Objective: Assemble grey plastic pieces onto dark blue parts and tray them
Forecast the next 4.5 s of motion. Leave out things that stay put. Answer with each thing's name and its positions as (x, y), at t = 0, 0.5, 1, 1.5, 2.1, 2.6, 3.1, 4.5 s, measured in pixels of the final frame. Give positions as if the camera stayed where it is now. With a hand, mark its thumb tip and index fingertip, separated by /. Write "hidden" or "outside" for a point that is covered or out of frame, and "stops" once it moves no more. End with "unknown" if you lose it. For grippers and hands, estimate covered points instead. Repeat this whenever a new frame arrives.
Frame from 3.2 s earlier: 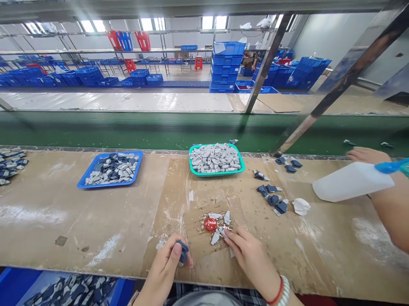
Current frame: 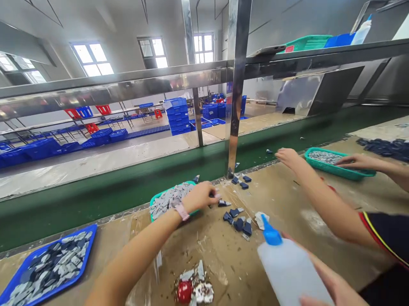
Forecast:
white glue bottle with blue nozzle: (291, 272) outside outside outside outside (279, 263) (295, 214) (295, 214)
dark blue plastic part: hidden hidden hidden hidden hidden (162, 193) (159, 191) outside
left hand: (215, 197)/(212, 195) (190, 221)/(193, 221) outside outside outside (150, 197)/(154, 196) (159, 195)/(163, 192) outside
right hand: (299, 303)/(273, 243) outside outside outside/(213, 304) outside/(203, 296) unknown

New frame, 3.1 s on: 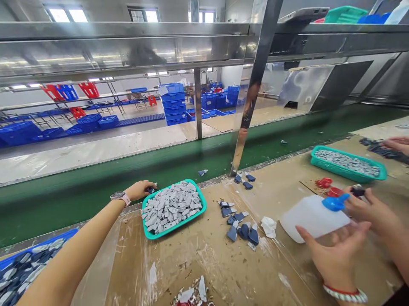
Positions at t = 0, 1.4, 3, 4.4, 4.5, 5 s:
dark blue plastic part: (151, 190) outside outside hidden hidden hidden
small grey plastic piece: hidden (184, 200) outside hidden hidden hidden
small grey plastic piece: hidden hidden hidden hidden (180, 217) (225, 288)
left hand: (152, 194)/(156, 190) outside outside unknown
right hand: (298, 228)/(370, 224) (183, 204)/(185, 199) outside (182, 220)/(180, 220) (180, 217)/(179, 216) (226, 298)/(225, 290)

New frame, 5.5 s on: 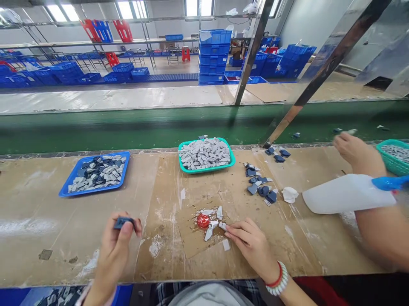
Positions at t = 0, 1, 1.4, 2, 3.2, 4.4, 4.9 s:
dark blue plastic part: (123, 223) (185, 251) hidden hidden hidden hidden hidden
small grey plastic piece: (223, 226) (204, 244) hidden hidden hidden hidden hidden
dark blue plastic part: hidden (170, 143) (170, 143) (170, 143) (178, 249) hidden hidden
small grey plastic piece: hidden hidden hidden (211, 168) (223, 229) hidden hidden
left hand: (132, 220)/(133, 218) (187, 239)/(194, 239) unknown
right hand: (228, 233)/(223, 230) (211, 266)/(196, 258) (209, 163)/(202, 164) (214, 168)/(206, 169) (227, 235)/(223, 229) (214, 170)/(207, 172) (200, 163)/(200, 166)

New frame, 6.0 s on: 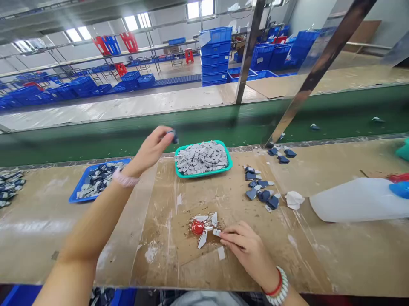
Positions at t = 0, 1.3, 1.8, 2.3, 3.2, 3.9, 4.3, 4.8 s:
dark blue plastic part: (174, 137) (175, 265) hidden hidden hidden hidden hidden hidden
dark blue plastic part: hidden hidden hidden hidden hidden (126, 253) (137, 257) (181, 247)
small grey plastic piece: hidden hidden hidden hidden (261, 210) (244, 233) (211, 237) (212, 238)
left hand: (174, 135)/(178, 137) (175, 260)/(184, 256) unknown
right hand: (223, 239)/(217, 238) (192, 294)/(176, 289) (194, 167)/(191, 160) (199, 159)/(195, 158) (263, 213)/(255, 204) (241, 240)/(239, 227) (218, 242)/(213, 239) (215, 244)/(212, 239)

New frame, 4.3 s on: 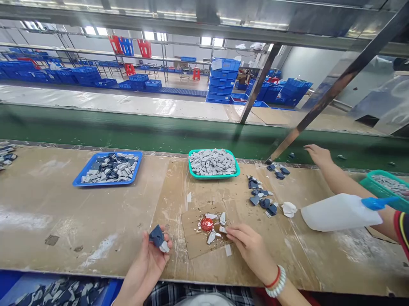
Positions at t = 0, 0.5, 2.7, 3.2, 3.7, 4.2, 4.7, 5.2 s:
dark blue plastic part: (157, 237) (200, 232) hidden hidden hidden hidden hidden hidden
dark blue plastic part: hidden hidden hidden hidden (211, 138) (204, 127) (174, 233) (205, 236)
small grey plastic piece: hidden hidden hidden hidden (254, 246) (227, 227) (227, 228) (218, 236)
left hand: (151, 232)/(163, 228) (208, 236)/(208, 229) (236, 147)/(235, 146) (224, 137)/(221, 136) (215, 138)/(213, 141) (207, 120)/(208, 129) (173, 228)/(179, 223) (213, 244)/(213, 228)

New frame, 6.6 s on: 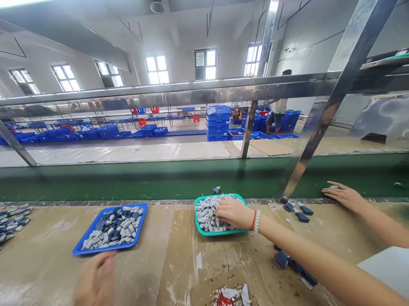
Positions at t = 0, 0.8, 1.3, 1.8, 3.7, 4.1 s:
dark blue plastic part: (217, 190) (209, 182) (178, 247) outside hidden hidden
small grey plastic piece: hidden (319, 289) (260, 302) outside hidden hidden
left hand: (132, 238)/(134, 235) (211, 185)/(209, 184) (179, 255)/(170, 242) outside (134, 246)/(136, 238) (229, 184)/(231, 182)
right hand: (220, 217)/(218, 219) (317, 290)/(297, 273) outside/(263, 305) outside (224, 209)/(221, 211) (269, 217)/(258, 213)

